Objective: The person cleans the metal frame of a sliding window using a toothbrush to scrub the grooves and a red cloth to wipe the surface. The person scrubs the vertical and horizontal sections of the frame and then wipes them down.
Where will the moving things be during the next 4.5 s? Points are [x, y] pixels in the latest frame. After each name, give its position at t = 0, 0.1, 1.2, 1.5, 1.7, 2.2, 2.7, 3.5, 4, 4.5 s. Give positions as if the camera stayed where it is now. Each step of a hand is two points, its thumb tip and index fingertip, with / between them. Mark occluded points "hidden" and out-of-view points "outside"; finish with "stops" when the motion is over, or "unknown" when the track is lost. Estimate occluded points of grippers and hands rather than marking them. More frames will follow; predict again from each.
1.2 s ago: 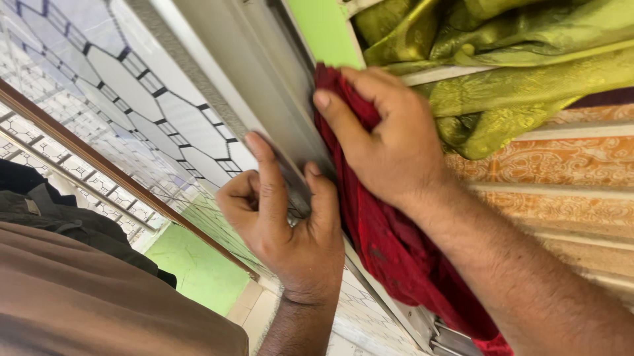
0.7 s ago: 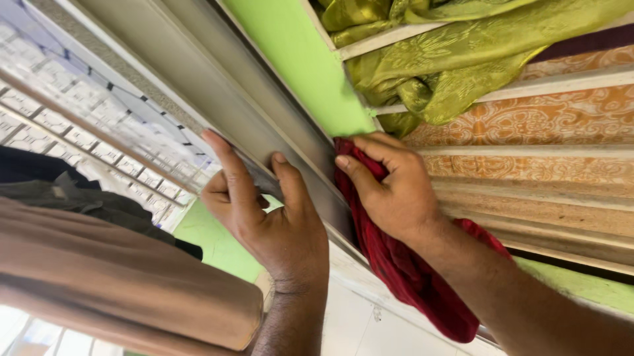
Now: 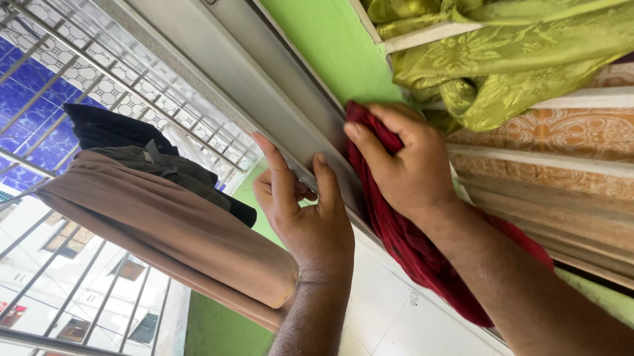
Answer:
red cloth: [416, 237] [435, 247] [486, 261] [499, 290] [489, 287] [454, 265] [439, 278] [475, 293] [452, 287] [477, 299]
left hand: [320, 162]/[258, 131] [324, 164]/[263, 132] [333, 172]/[273, 142] [324, 169]/[264, 141] [321, 166]/[261, 138] [312, 167]/[252, 147] [313, 179]/[255, 163] [373, 231]/[325, 204] [385, 238]/[343, 211] [394, 255]/[359, 226]
right hand: [352, 130]/[355, 112] [368, 147]/[371, 131] [393, 179]/[398, 167] [428, 233]/[433, 224] [412, 217]/[418, 206] [381, 184]/[381, 171] [387, 205]/[386, 193] [427, 248]/[433, 236] [410, 216]/[412, 203] [435, 258]/[444, 251]

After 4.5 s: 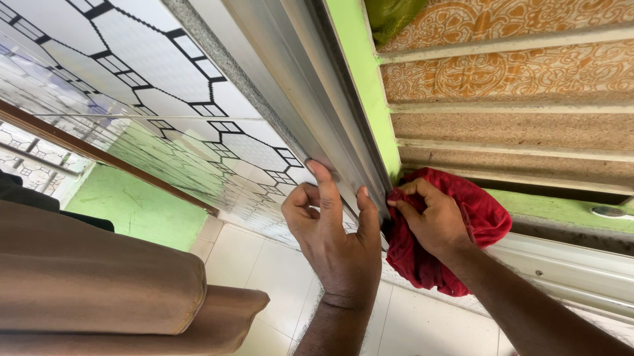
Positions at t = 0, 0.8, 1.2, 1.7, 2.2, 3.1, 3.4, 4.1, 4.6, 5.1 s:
red cloth: [446, 229] [444, 229] [431, 204] [581, 130] outside [531, 116] outside [576, 91] [498, 113] outside
left hand: [365, 193]/[315, 158] [380, 207]/[327, 167] [439, 223]/[365, 171] [565, 120]/[531, 74] outside outside outside outside outside outside
right hand: [393, 199]/[401, 190] [385, 167]/[389, 149] [437, 151]/[426, 149] [616, 50]/[567, 57] outside [486, 1]/outside outside outside outside outside

